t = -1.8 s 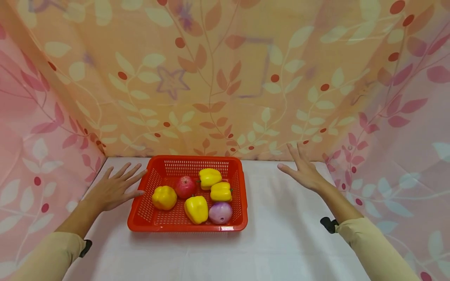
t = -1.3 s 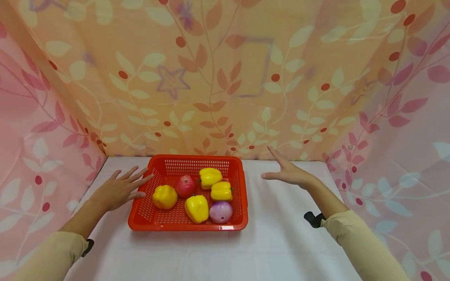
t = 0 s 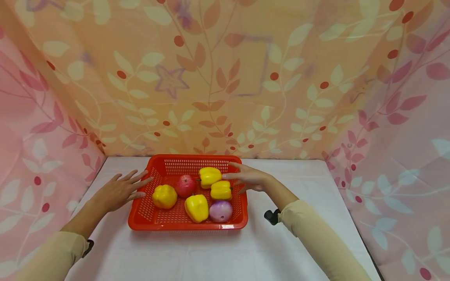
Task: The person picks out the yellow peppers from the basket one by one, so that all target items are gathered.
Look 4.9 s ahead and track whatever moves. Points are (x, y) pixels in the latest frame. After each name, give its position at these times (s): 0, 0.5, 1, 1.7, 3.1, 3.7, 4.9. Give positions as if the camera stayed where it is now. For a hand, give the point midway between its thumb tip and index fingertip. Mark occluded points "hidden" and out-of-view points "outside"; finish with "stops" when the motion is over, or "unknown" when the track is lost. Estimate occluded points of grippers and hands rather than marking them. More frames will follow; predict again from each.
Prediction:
yellow bell pepper: (221, 190) (221, 190) (221, 190) (220, 192) (222, 182) (236, 152) (292, 161)
right hand: (225, 170) (220, 169) (215, 175) (213, 186) (217, 179) (236, 147) (295, 155)

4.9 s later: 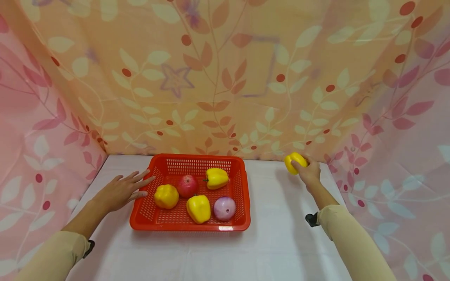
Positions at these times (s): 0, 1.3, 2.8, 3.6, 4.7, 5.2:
yellow bell pepper: (295, 163) (305, 182) stops
right hand: (298, 157) (311, 177) (290, 155) (238, 159) (215, 174) (213, 173)

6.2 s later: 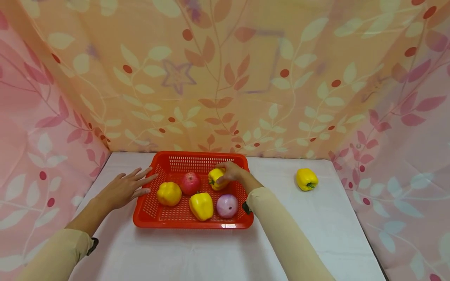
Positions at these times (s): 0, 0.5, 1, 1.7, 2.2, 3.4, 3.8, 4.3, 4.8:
yellow bell pepper: (218, 180) (216, 180) (217, 180) (225, 167) (244, 160) (277, 179) stops
right hand: (214, 175) (211, 177) (211, 177) (220, 165) (240, 158) (276, 173) stops

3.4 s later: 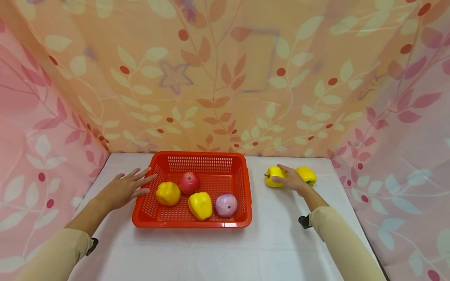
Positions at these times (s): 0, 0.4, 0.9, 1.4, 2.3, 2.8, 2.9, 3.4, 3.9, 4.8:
right hand: (275, 172) (276, 171) (276, 171) (275, 171) (244, 161) (214, 181) (212, 183) (200, 193) (191, 191) (189, 202)

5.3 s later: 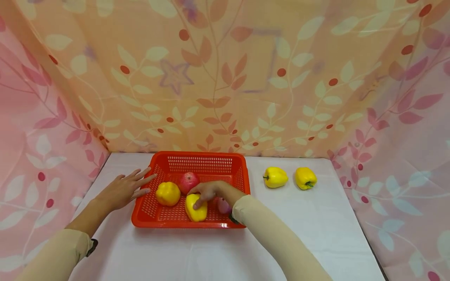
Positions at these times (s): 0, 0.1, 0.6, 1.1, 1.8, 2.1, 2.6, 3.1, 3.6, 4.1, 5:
yellow bell pepper: (196, 208) (197, 208) (200, 205) (217, 197) (260, 186) (276, 186) (292, 191) (300, 202) (306, 204) (307, 203) (307, 200)
right hand: (189, 204) (189, 204) (193, 201) (210, 193) (256, 180) (272, 179) (291, 184) (299, 194) (305, 197) (308, 197) (310, 193)

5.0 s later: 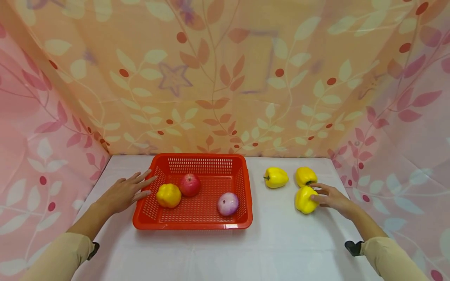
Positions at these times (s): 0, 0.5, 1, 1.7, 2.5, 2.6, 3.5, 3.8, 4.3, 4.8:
right hand: (310, 193) (316, 174) (285, 159) (223, 161) (187, 181) (183, 183) (166, 192) (163, 192) stops

